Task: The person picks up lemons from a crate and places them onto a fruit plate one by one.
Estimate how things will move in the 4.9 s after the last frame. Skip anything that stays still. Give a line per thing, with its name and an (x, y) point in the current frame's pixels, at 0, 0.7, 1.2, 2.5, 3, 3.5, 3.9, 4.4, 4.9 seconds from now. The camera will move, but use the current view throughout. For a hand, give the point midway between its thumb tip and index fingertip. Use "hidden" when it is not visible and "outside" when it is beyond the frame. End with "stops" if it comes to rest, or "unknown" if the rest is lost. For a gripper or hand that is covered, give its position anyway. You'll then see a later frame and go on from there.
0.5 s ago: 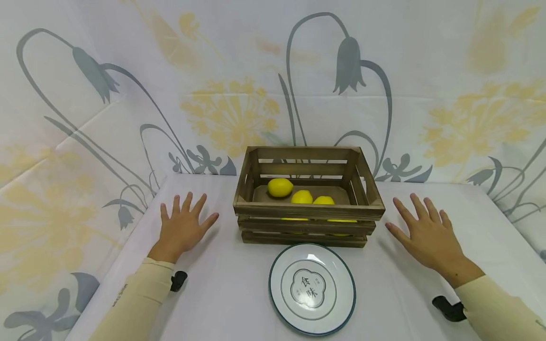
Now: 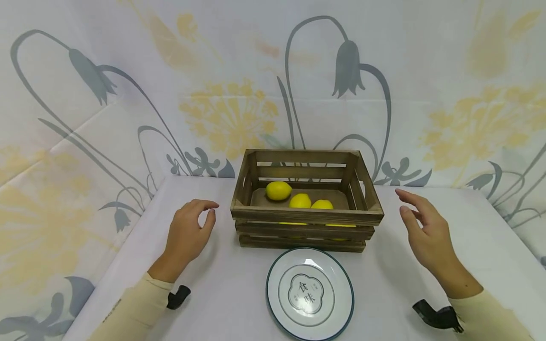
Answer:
left hand: (219, 207) (229, 201) (255, 185) (288, 188) (293, 191) (293, 195) (294, 196) (293, 196) (294, 184)
right hand: (398, 198) (368, 206) stops

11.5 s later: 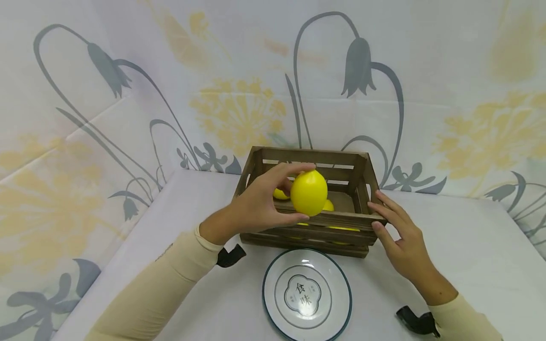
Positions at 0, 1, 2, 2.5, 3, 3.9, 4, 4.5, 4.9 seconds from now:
yellow lemon: (309, 192) (311, 242) (310, 260) (308, 264) (307, 267) (307, 266) (308, 267) (308, 267) (319, 270)
left hand: (312, 195) (312, 244) (314, 260) (313, 264) (312, 266) (314, 267) (314, 266) (314, 265) (317, 262)

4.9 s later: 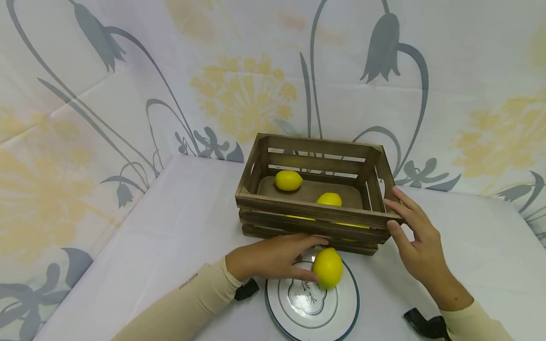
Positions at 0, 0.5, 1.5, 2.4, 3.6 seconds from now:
left hand: (325, 260) (329, 258) (327, 242) (317, 178) unknown
right hand: (386, 211) (387, 210) (387, 210) (396, 203) unknown

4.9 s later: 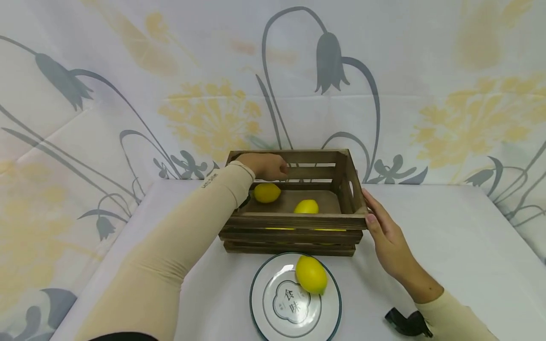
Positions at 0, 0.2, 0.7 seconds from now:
left hand: (290, 177) (288, 179) (277, 180)

